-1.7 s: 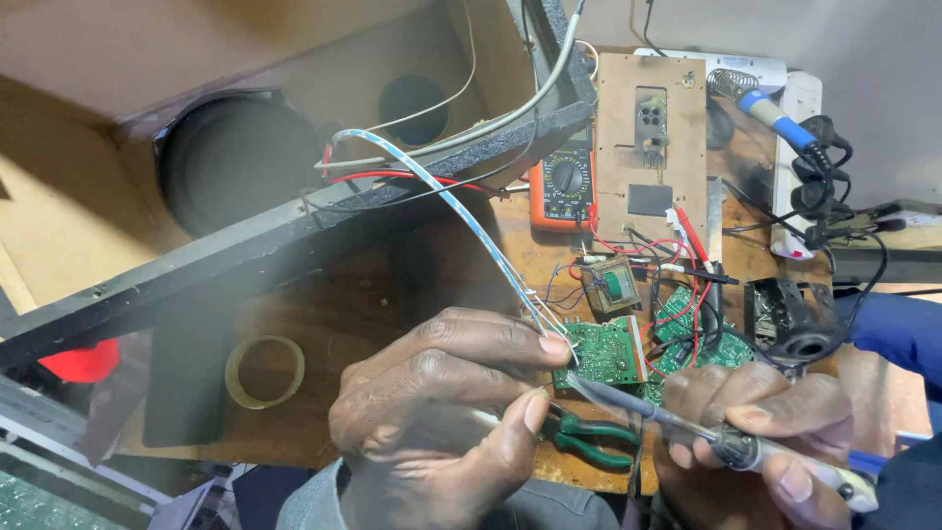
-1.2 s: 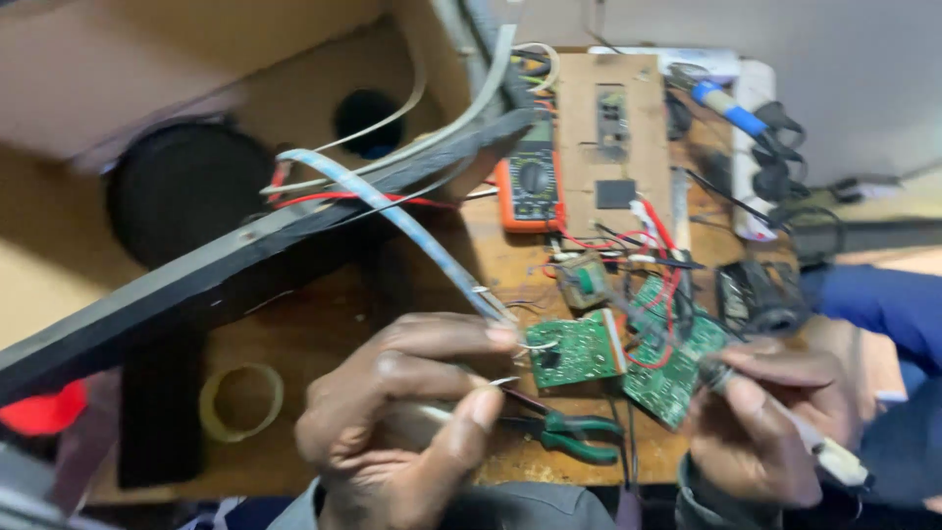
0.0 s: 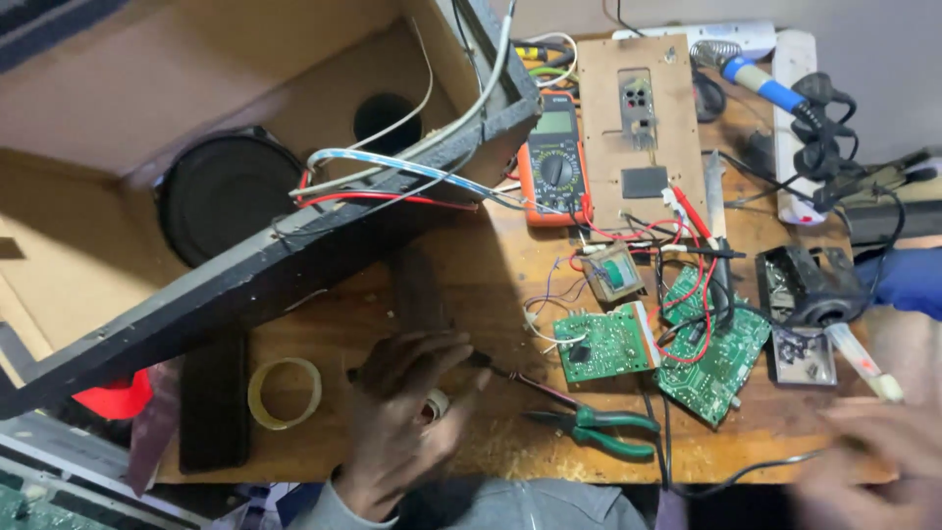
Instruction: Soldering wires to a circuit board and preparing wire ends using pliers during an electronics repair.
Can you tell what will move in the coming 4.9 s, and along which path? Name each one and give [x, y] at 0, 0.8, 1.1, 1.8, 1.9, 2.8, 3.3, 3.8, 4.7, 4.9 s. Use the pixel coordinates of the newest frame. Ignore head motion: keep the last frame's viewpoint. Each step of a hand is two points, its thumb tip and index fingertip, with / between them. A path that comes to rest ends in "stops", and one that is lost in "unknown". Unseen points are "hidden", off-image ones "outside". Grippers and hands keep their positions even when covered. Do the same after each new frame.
green-handled long-nose pliers: [592, 427] [670, 430] [707, 300] [481, 252] [485, 262] [523, 277] [526, 294] [533, 298] [549, 303] [576, 260]
blue and white ribbon cable: [419, 169] [309, 203] [353, 226] [337, 213] [339, 214] [343, 221] [344, 227] [345, 229] [339, 226] [336, 238]
left hand: [487, 372]/[470, 356] [548, 238]/[546, 232] [522, 271]/[518, 249] [446, 277]/[465, 262] [441, 278]/[457, 263] [466, 287]/[490, 279] [458, 303]/[487, 283] [484, 301]/[495, 291] [479, 301]/[489, 274] [513, 321]/[523, 291]
right hand: [767, 456]/[750, 418] [676, 447]/[675, 424] [667, 320]/[627, 331] [539, 274]/[540, 256] [528, 269]/[542, 266] [569, 307]/[583, 285] [548, 292]/[564, 298] [552, 279]/[577, 320] [501, 349]/[508, 351] [539, 326]/[534, 307]

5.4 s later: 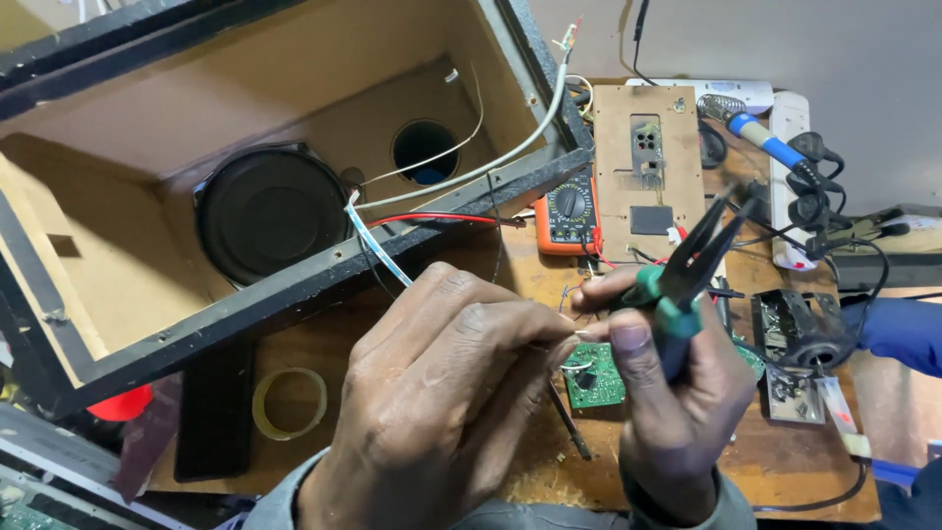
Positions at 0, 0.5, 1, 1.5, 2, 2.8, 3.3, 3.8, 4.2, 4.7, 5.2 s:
green-handled long-nose pliers: [673, 294] [608, 347] [610, 361] [611, 365] [606, 365] [742, 393] [703, 268] [620, 327] [598, 333] [600, 341] [600, 341]
blue and white ribbon cable: [389, 264] [394, 261] [403, 259] [411, 260] [405, 262] [402, 258] [407, 263] [393, 253] [395, 250] [397, 248] [407, 251]
left hand: [570, 342]/[559, 325] [573, 358]/[560, 324] [554, 364]/[558, 339] [553, 367]/[559, 345] [556, 366]/[549, 345] [570, 330]/[558, 312] [567, 354]/[581, 324] [563, 341]/[547, 315] [540, 346]/[533, 322] [542, 339]/[535, 330] [559, 351]/[547, 329]
right hand: [630, 323]/[591, 335] [596, 376]/[603, 330] [606, 343]/[593, 322] [603, 342]/[606, 351] [610, 366]/[609, 365] [599, 410]/[600, 387] [602, 347]/[594, 338] [601, 333]/[597, 285] [592, 334]/[625, 308] [586, 322]/[590, 320] [599, 324]/[607, 355]

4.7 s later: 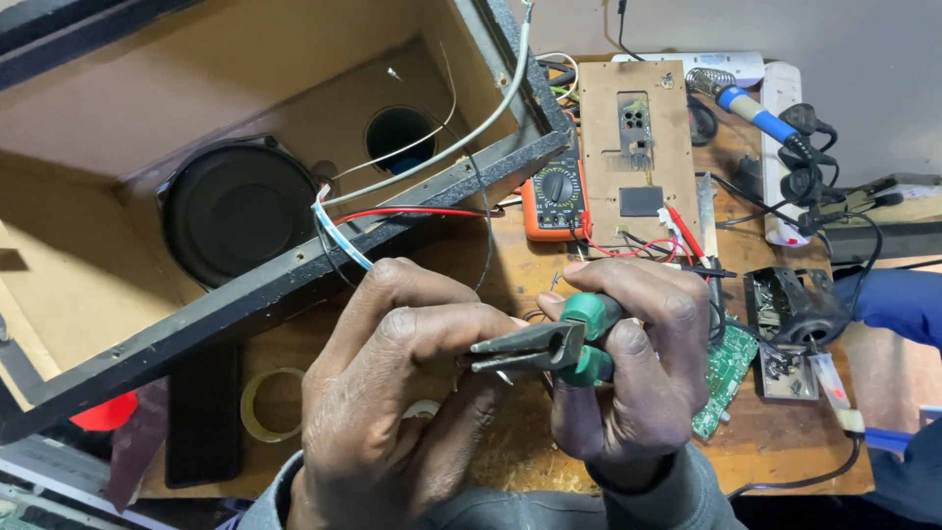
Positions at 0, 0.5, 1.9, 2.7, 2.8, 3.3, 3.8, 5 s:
white-handled soldering iron: [821, 365] [821, 365] [821, 365] [851, 457] [791, 454] [620, 434] [641, 400] [645, 401]
green-handled long-nose pliers: [575, 343] [578, 341] [491, 404] [491, 404] [491, 404] [491, 404] [491, 404] hidden
white solder spool: [421, 412] [421, 412] [421, 412] [421, 412] [421, 412] hidden hidden [498, 456]
blue and white ribbon cable: [353, 252] [365, 255] [420, 237] stops
dark sandpaper strip: hidden hidden [419, 310] [444, 304] [428, 300] [496, 396] [455, 373] [469, 280]
left hand: [511, 345]/[504, 335] [529, 357]/[519, 332] [329, 368]/[336, 333] [447, 326]/[414, 297] [445, 325]/[422, 302] [505, 421]/[512, 366] [476, 408]/[470, 333] [551, 443]/[545, 440]
right hand: [563, 321]/[569, 317] [578, 321]/[589, 351] [859, 432]/[918, 384] [898, 453]/[853, 441] [808, 430]/[790, 393] [631, 399]/[635, 389] [679, 387]/[686, 372] [617, 481]/[599, 438]

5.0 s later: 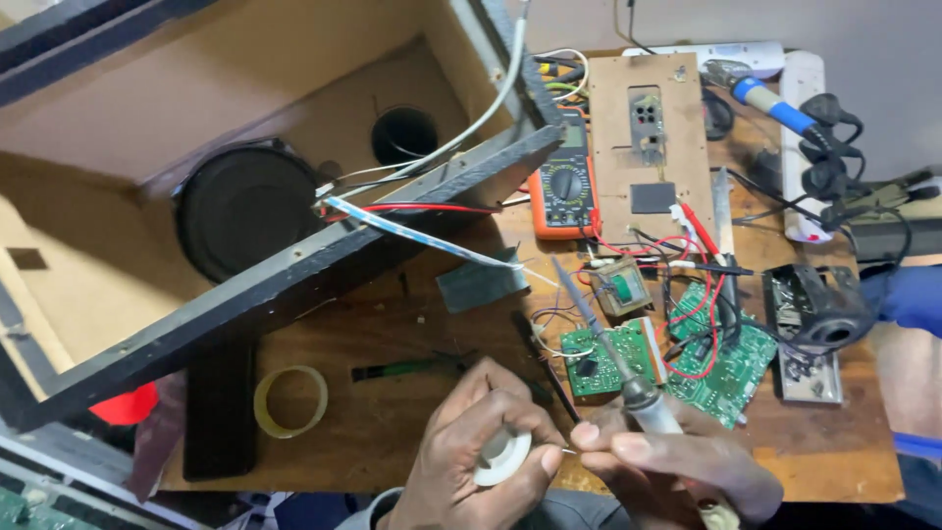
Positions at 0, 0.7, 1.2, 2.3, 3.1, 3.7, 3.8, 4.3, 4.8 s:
white-handled soldering iron: [643, 400] [651, 244] [679, 283] [719, 411] [716, 418] [719, 417] [722, 417] stops
white solder spool: [500, 455] [493, 426] [508, 419] [395, 430] [397, 435] [405, 437] stops
blue and white ribbon cable: [427, 238] [427, 238] [447, 244] [413, 251] stops
left hand: [555, 443]/[550, 440] [543, 356]/[526, 359] [568, 356]/[551, 361] [509, 374]/[492, 384] [514, 380]/[496, 384] [517, 383]/[500, 387] stops
right hand: [625, 484]/[607, 440] [555, 295]/[611, 278] [591, 338]/[624, 323] [777, 433]/[735, 385] [777, 436]/[733, 392] [781, 436]/[742, 394] [781, 434]/[746, 398] [790, 438]/[739, 393] [791, 441]/[745, 400]

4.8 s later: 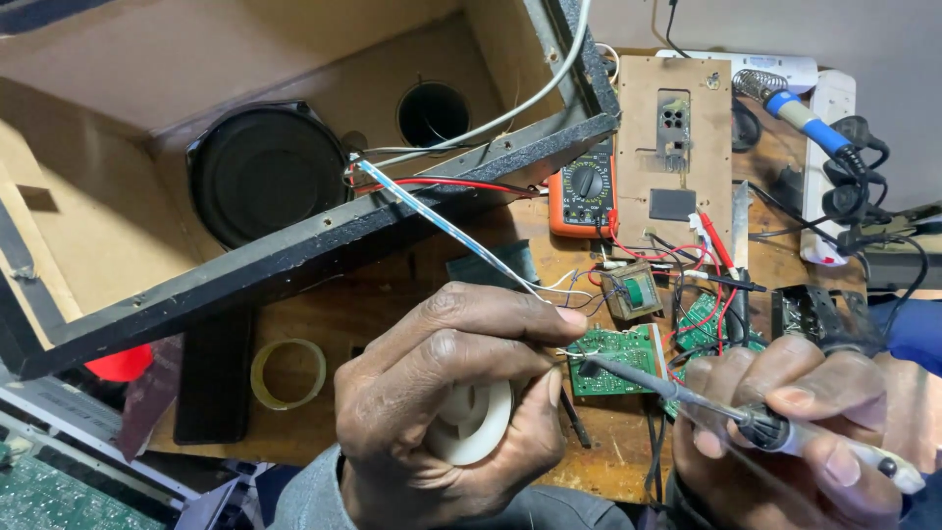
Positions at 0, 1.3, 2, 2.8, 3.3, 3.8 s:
white-handled soldering iron: [765, 428] [679, 330] [774, 448] [768, 455] [768, 462] [769, 464]
white solder spool: [468, 420] [522, 462] [488, 468] [491, 482] [490, 489] [488, 493]
blue and white ribbon cable: [449, 228] [468, 243] [458, 251] [459, 257] stops
left hand: [567, 365]/[548, 374] [586, 401]/[575, 398] [575, 409]/[568, 413] [576, 419]/[566, 429] [575, 426]/[563, 436] [574, 430]/[563, 439]
right hand: [829, 454]/[786, 409] [589, 371]/[621, 353] [830, 461]/[807, 432] [822, 464]/[786, 442] [826, 468]/[790, 444] [828, 471]/[790, 445]

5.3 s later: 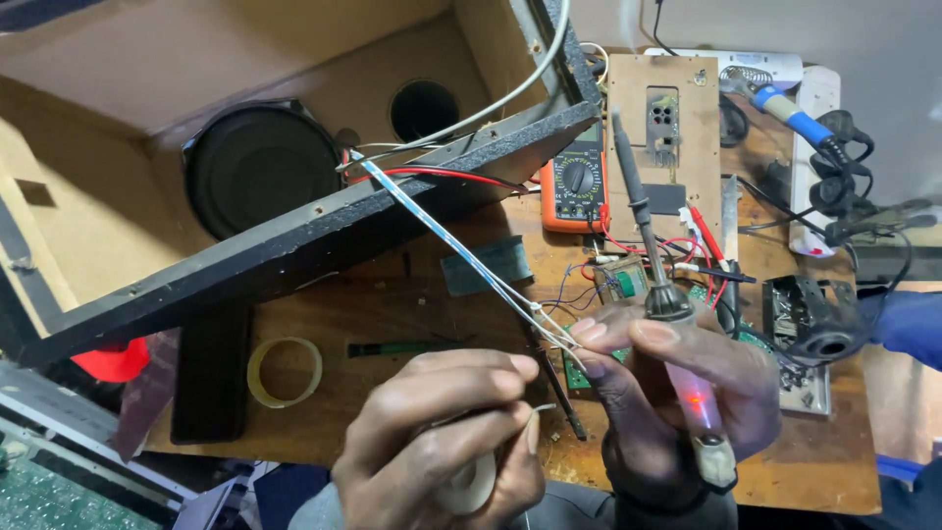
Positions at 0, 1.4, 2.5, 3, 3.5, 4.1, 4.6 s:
white-handled soldering iron: [668, 309] [747, 457] [748, 456] [747, 457] [750, 456] [750, 458] [738, 323]
white solder spool: [465, 480] [482, 473] [483, 471] [483, 470] [484, 468] [485, 471] [473, 463]
blue and white ribbon cable: [449, 240] [458, 243] [459, 244] [458, 241] [459, 240] [460, 240] [457, 193]
left hand: [539, 415]/[525, 418] [570, 404]/[554, 413] [571, 403]/[557, 408] [571, 401]/[557, 405] [571, 403]/[558, 403] [570, 403]/[557, 408] [542, 410]/[531, 409]
right hand: [592, 363]/[647, 330] [815, 459]/[755, 443] [824, 455]/[752, 441] [823, 459]/[757, 441] [824, 457]/[755, 441] [826, 459]/[758, 445] [727, 329]/[720, 265]

